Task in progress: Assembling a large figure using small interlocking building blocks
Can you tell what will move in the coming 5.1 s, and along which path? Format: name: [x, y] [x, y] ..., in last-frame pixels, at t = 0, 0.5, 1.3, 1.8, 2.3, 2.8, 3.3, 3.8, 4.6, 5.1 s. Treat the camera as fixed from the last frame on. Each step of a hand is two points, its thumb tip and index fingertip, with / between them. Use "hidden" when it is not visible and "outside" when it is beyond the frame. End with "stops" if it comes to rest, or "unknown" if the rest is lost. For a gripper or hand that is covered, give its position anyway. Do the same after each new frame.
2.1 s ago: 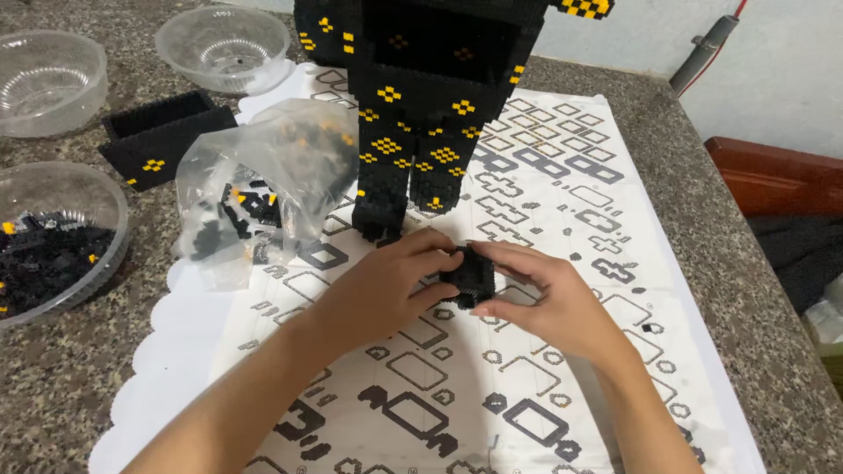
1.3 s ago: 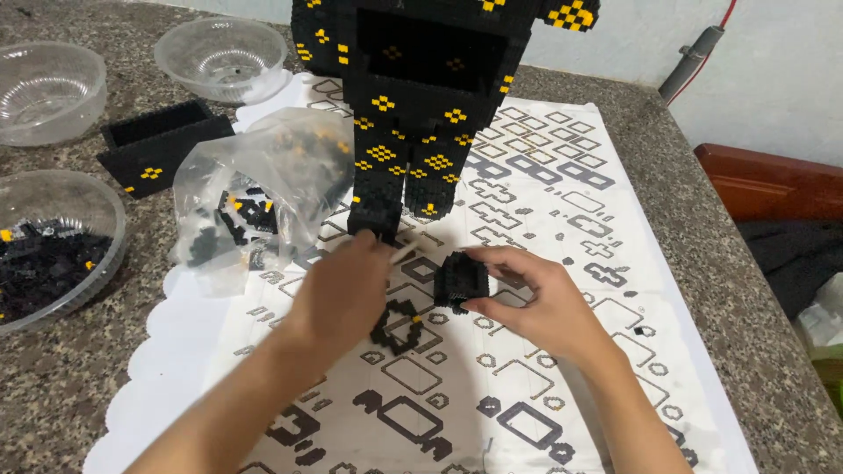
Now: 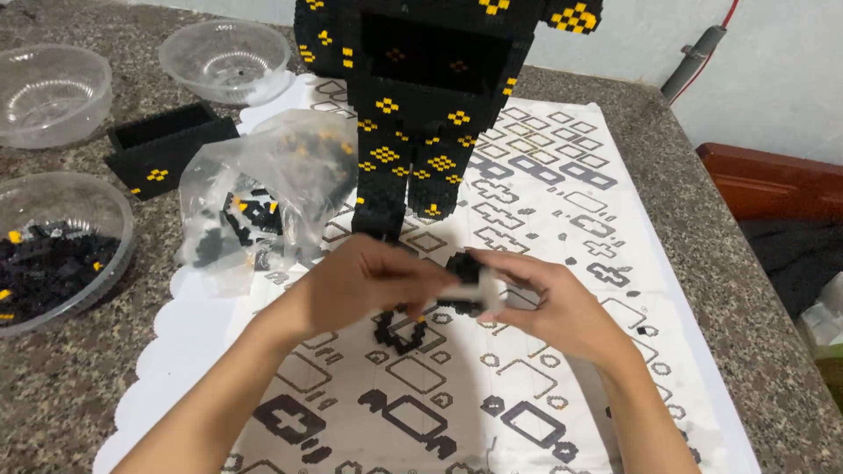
small white mallet: [473, 292] [457, 275] [455, 272] [447, 276] [463, 265] [474, 292] [459, 278] [458, 253] [470, 274] [475, 277]
left hand: [442, 290]/[458, 285] [416, 277]/[436, 266] [415, 271]/[433, 264] [407, 273]/[424, 267] [428, 264]/[441, 257] [441, 287]/[453, 278] [426, 275]/[441, 264] [422, 254]/[436, 243] [432, 276]/[450, 264] [437, 277]/[453, 266]
right hand: [482, 319]/[472, 256] [480, 320]/[473, 254] [460, 322]/[462, 258] [457, 322]/[460, 263] [450, 322]/[460, 267] [446, 321]/[457, 263] [444, 320]/[461, 271] [443, 317]/[486, 254] [465, 324]/[466, 269] [468, 318]/[472, 278]

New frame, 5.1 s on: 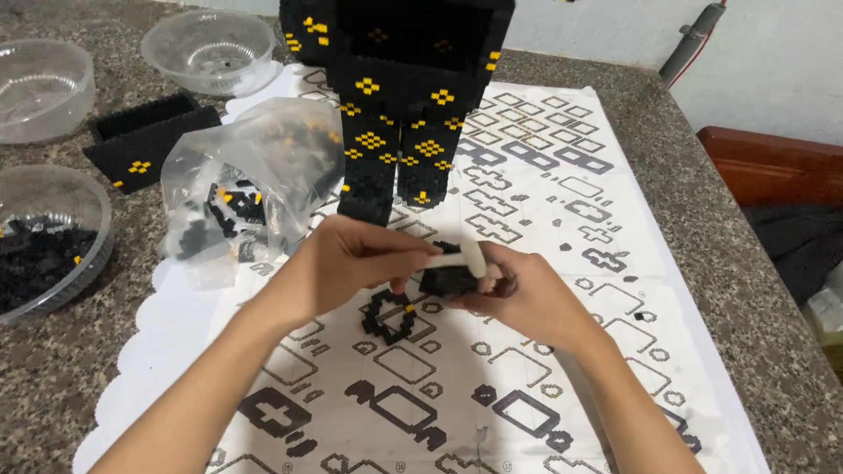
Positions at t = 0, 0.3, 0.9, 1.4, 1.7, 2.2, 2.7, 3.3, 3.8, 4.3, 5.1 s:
black block sub-assembly: [448, 274] [450, 274] [449, 274] [461, 264] [455, 272] [456, 275] [457, 267] [460, 266] [464, 260] [465, 256] [452, 260]
small white mallet: [460, 259] [464, 262] [464, 257] [451, 237] [442, 248] [443, 246] [443, 260] [448, 264] [419, 193] hidden hidden
left hand: [420, 260]/[437, 249] [424, 264]/[440, 256] [424, 256]/[443, 243] [415, 242]/[430, 226] [405, 254]/[423, 240] [406, 248]/[425, 240] [404, 258]/[421, 250] [417, 263]/[428, 253] [383, 208]/[395, 195] [363, 257]/[375, 254] [390, 198]/[399, 187]
right hand: [457, 304]/[461, 263] [447, 302]/[456, 260] [445, 304]/[468, 282] [441, 302]/[493, 282] [441, 312]/[486, 286] [444, 305]/[482, 295] [439, 304]/[480, 295] [440, 304]/[477, 291] [448, 297]/[477, 287] [461, 290]/[484, 279] [782, 100]/[781, 116]

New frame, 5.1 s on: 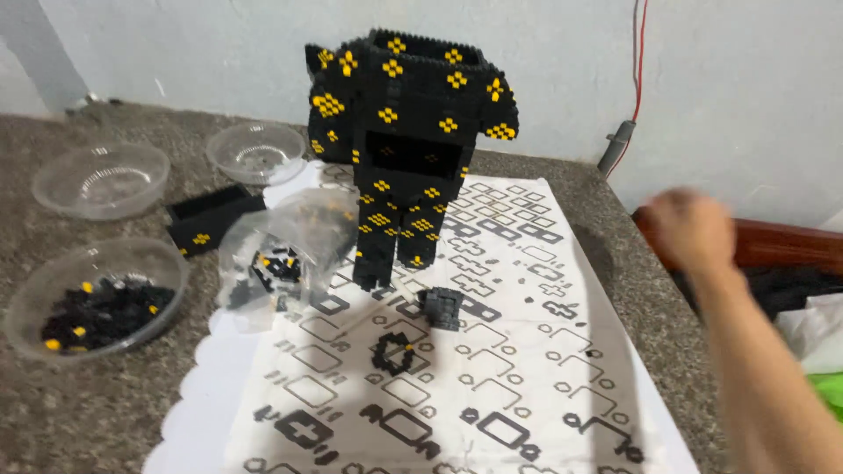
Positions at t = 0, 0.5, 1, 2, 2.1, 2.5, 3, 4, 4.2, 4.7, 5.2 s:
black block sub-assembly: [443, 308] [443, 308] [443, 308] [495, 278] [499, 284] [482, 288] [474, 290] [474, 298] [468, 303] [472, 329] [474, 321]
smaller black block piece: [423, 302] [423, 302] [423, 302] [437, 309] [443, 307] [434, 292] [434, 285] [448, 294] [446, 302] hidden hidden
left hand: [397, 273]/[403, 266] [401, 182]/[393, 179] [450, 271]/[433, 278] [439, 309]/[447, 296] [440, 302]/[450, 285] [439, 295]/[440, 275] [436, 295]/[444, 259] [444, 311]/[449, 274] [452, 320]/[453, 287] [475, 353]/[474, 306] [466, 333]/[471, 303]

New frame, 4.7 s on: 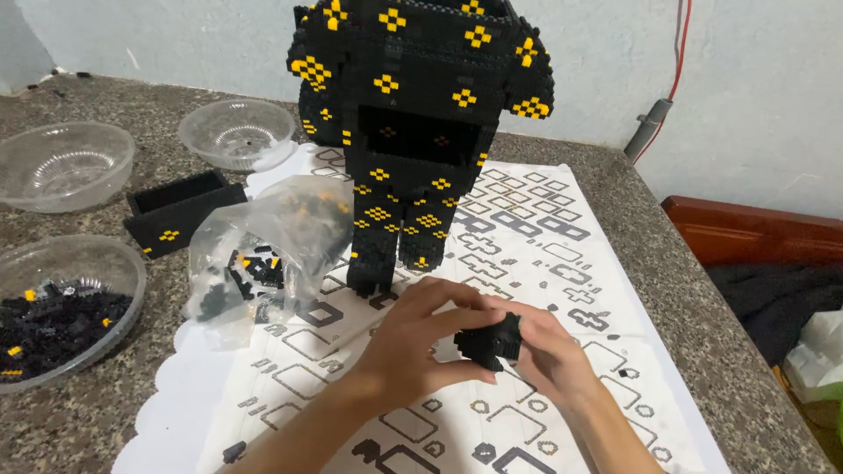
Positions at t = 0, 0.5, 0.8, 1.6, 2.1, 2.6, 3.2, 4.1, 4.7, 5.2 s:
black block sub-assembly: [491, 340] [494, 330] [493, 329] [488, 339] [484, 313] [483, 325] [478, 317] [493, 346] [497, 330] [501, 340]
left hand: [495, 373]/[498, 315] [485, 348]/[495, 312] [475, 339]/[490, 296] [466, 344]/[487, 311] [474, 339]/[477, 282] [474, 350]/[478, 290] [470, 342]/[478, 289] [477, 363]/[495, 326] [474, 346]/[487, 307] [484, 356]/[494, 313]
right hand: [520, 323]/[485, 302] [525, 317]/[480, 292] [516, 308]/[484, 299] [504, 323]/[479, 302] [494, 349]/[496, 281] [502, 357]/[503, 302] [492, 347]/[490, 287] [515, 355]/[504, 270] [501, 350]/[510, 308] [513, 339]/[515, 320]

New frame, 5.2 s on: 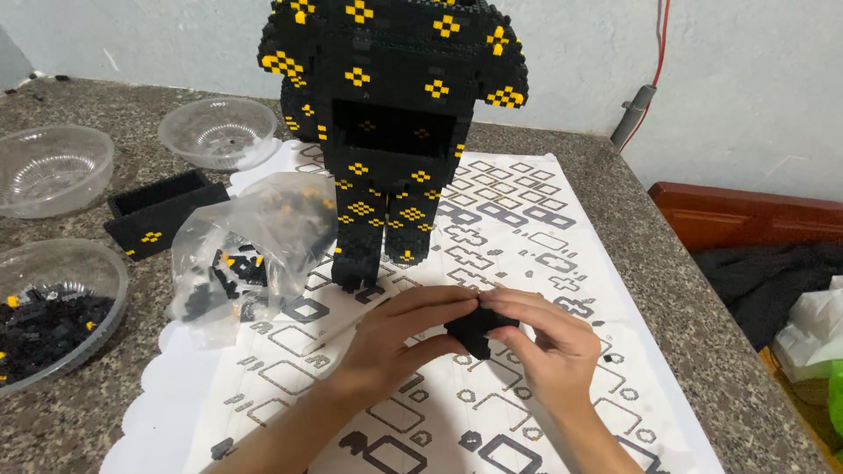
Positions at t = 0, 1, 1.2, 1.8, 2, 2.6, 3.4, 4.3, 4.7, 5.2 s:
black block sub-assembly: [478, 328] [476, 298] [472, 295] [461, 286] [462, 287] [460, 294] [465, 301] [448, 309] [442, 315] [432, 319]
left hand: [464, 344]/[471, 301] [450, 312]/[459, 274] [453, 317]/[458, 285] [445, 317]/[445, 295] [444, 313]/[446, 286] [446, 310]/[447, 288] [455, 322]/[458, 288] [449, 331]/[444, 276] [434, 303]/[440, 285] [424, 295]/[415, 305]
right hand: [492, 326]/[494, 308] [475, 339]/[486, 260] [470, 337]/[485, 253] [477, 319]/[479, 290] [476, 315]/[481, 291] [467, 326]/[483, 287] [483, 322]/[487, 292] [459, 341]/[466, 293] [452, 344]/[456, 269] [454, 328]/[452, 282]

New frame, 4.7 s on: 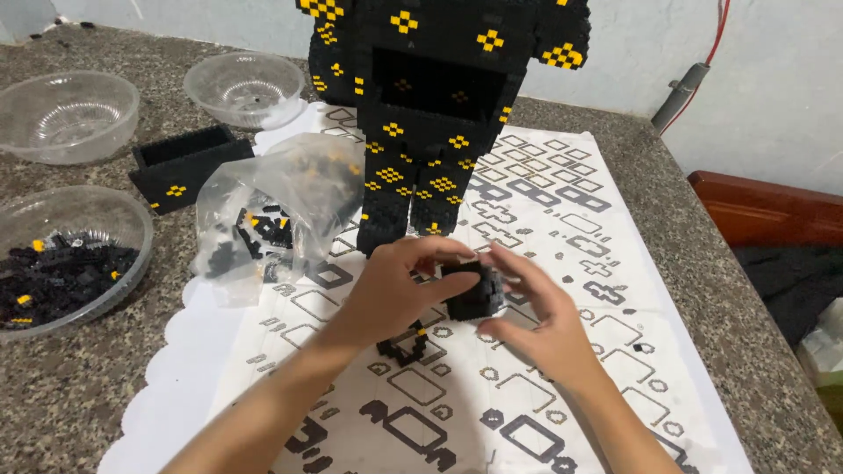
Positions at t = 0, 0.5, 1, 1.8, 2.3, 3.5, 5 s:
black block ring with one yellow brick: [403, 344] [403, 344] [403, 344] [406, 314] [450, 268] [486, 258] [489, 263]
left hand: [468, 277]/[474, 258] [456, 268]/[443, 279] [427, 273]/[455, 260] [419, 305]/[420, 302] [451, 260]/[467, 254] [453, 269]/[462, 244] [467, 295]/[474, 250]
right hand: [482, 321]/[490, 243] [484, 305]/[484, 258] [473, 333]/[479, 260] [487, 325]/[482, 266] [481, 318]/[481, 262] [511, 278]/[492, 274] [501, 292]/[499, 286]

